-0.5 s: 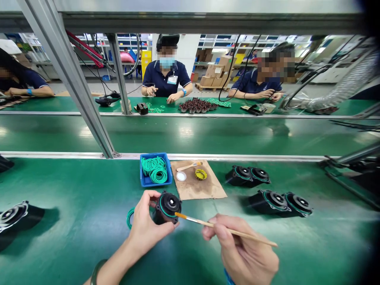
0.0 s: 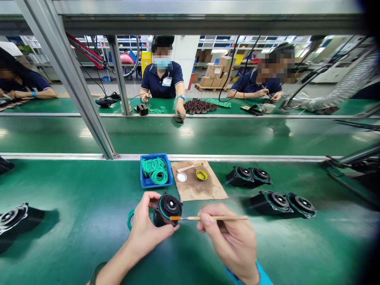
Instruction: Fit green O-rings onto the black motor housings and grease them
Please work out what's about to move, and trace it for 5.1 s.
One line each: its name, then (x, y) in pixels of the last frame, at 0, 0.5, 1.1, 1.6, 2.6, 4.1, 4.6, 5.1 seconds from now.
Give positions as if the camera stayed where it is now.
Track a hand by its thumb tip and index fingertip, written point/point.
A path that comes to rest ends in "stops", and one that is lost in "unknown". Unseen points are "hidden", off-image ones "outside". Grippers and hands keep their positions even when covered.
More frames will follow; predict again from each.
wooden brush with orange bristles: (209, 218) (215, 210) (211, 216) (202, 234) (197, 209) hidden hidden (200, 196)
left hand: (171, 222)/(160, 201) (172, 224)/(163, 202) (165, 220)/(162, 202) (167, 219)/(162, 201) (169, 220)/(166, 208) (85, 192)/(88, 174) (92, 192)/(100, 179) (165, 209)/(161, 192)
right hand: (204, 215)/(203, 221) (206, 206)/(205, 213) (202, 213)/(199, 218) (190, 224)/(189, 231) (187, 198)/(188, 209) unknown

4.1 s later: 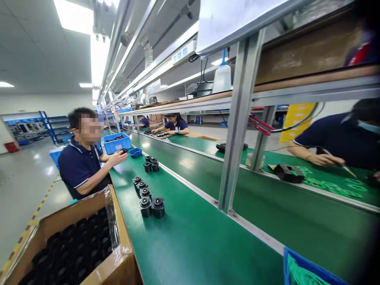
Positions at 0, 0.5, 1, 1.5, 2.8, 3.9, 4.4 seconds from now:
left hand: (218, 230)/(217, 212) (221, 235)/(224, 226) outside outside unknown

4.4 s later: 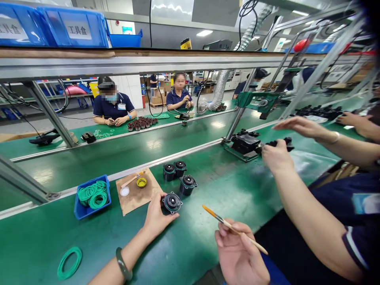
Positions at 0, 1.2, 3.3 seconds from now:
wooden brush with orange bristles: (234, 229) (220, 222) (129, 210)
left hand: (176, 215)/(168, 199) (168, 212)/(159, 183) outside
right hand: (242, 235)/(233, 229) (225, 227)/(219, 223) (128, 212)/(131, 209)

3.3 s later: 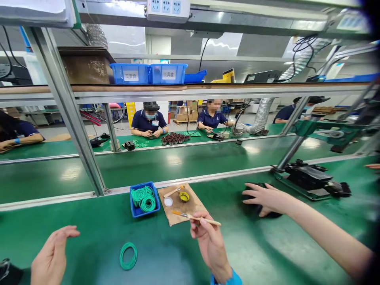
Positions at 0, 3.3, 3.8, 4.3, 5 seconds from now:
wooden brush with orange bristles: (197, 218) (189, 196) hidden hidden (189, 204)
right hand: (200, 219)/(194, 217) (196, 198)/(194, 202) unknown

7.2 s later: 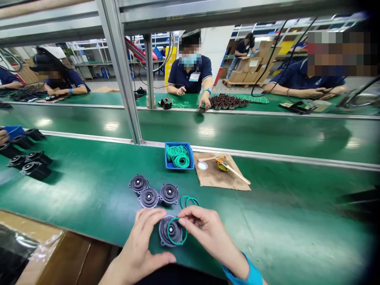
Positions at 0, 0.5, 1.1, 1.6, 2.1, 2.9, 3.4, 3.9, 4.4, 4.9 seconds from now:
black motor housing: (171, 231) (170, 230) (170, 230) (170, 230) (173, 229) (187, 246) (294, 190) (283, 175) stops
black motor housing: (169, 194) (169, 194) (169, 194) (169, 194) (169, 194) (169, 194) (174, 192) (177, 210) stops
green O-ring: (176, 231) (169, 229) (170, 228) (170, 228) (174, 228) (187, 244) (299, 186) (290, 172) stops
left hand: (174, 255)/(166, 215) (169, 247)/(164, 225) (164, 241)/(166, 238) (161, 245)/(168, 243) (161, 238)/(165, 240) (174, 252)/(168, 238) (175, 195)/(181, 176) (181, 213)/(186, 191) (175, 219)/(175, 193) (165, 220)/(165, 200)
right hand: (179, 218)/(178, 222) (176, 230)/(169, 217) (182, 244)/(182, 233) (194, 253)/(180, 242) (170, 248)/(180, 210) (184, 260)/(196, 227) (283, 184)/(312, 178) (236, 182)/(235, 181) (199, 199)/(200, 202) (200, 195)/(200, 199)

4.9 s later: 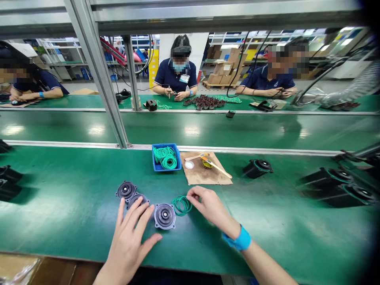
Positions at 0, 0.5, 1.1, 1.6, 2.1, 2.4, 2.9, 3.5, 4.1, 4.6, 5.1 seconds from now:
black motor housing: (164, 216) (165, 216) (165, 215) (165, 215) (217, 200) (270, 185) (266, 181) stops
black motor housing: (137, 203) (137, 203) (137, 203) (137, 203) (140, 204) (147, 209) (158, 217) stops
green O-ring: (183, 204) (165, 215) (164, 215) (165, 215) (221, 197) (275, 182) (273, 178) stops
green O-ring: hidden hidden hidden hidden hidden hidden (180, 204) (180, 206) (157, 215) stops
left hand: (155, 229)/(153, 208) (162, 229)/(160, 217) (158, 229)/(163, 227) (157, 237)/(165, 230) (135, 210)/(148, 192) (147, 216)/(150, 197) (159, 227)/(159, 202) (156, 228)/(151, 202) (156, 230)/(149, 210) (153, 229)/(151, 222) (149, 231)/(152, 228)
right hand: (188, 196)/(189, 200) (167, 204)/(164, 206) (175, 229)/(173, 222) (175, 231)/(172, 229) (214, 205)/(221, 188) (264, 182)/(283, 179) (188, 195)/(186, 193) (185, 194)/(186, 198) (161, 202)/(155, 203) (165, 228)/(164, 220) (167, 231)/(164, 218)

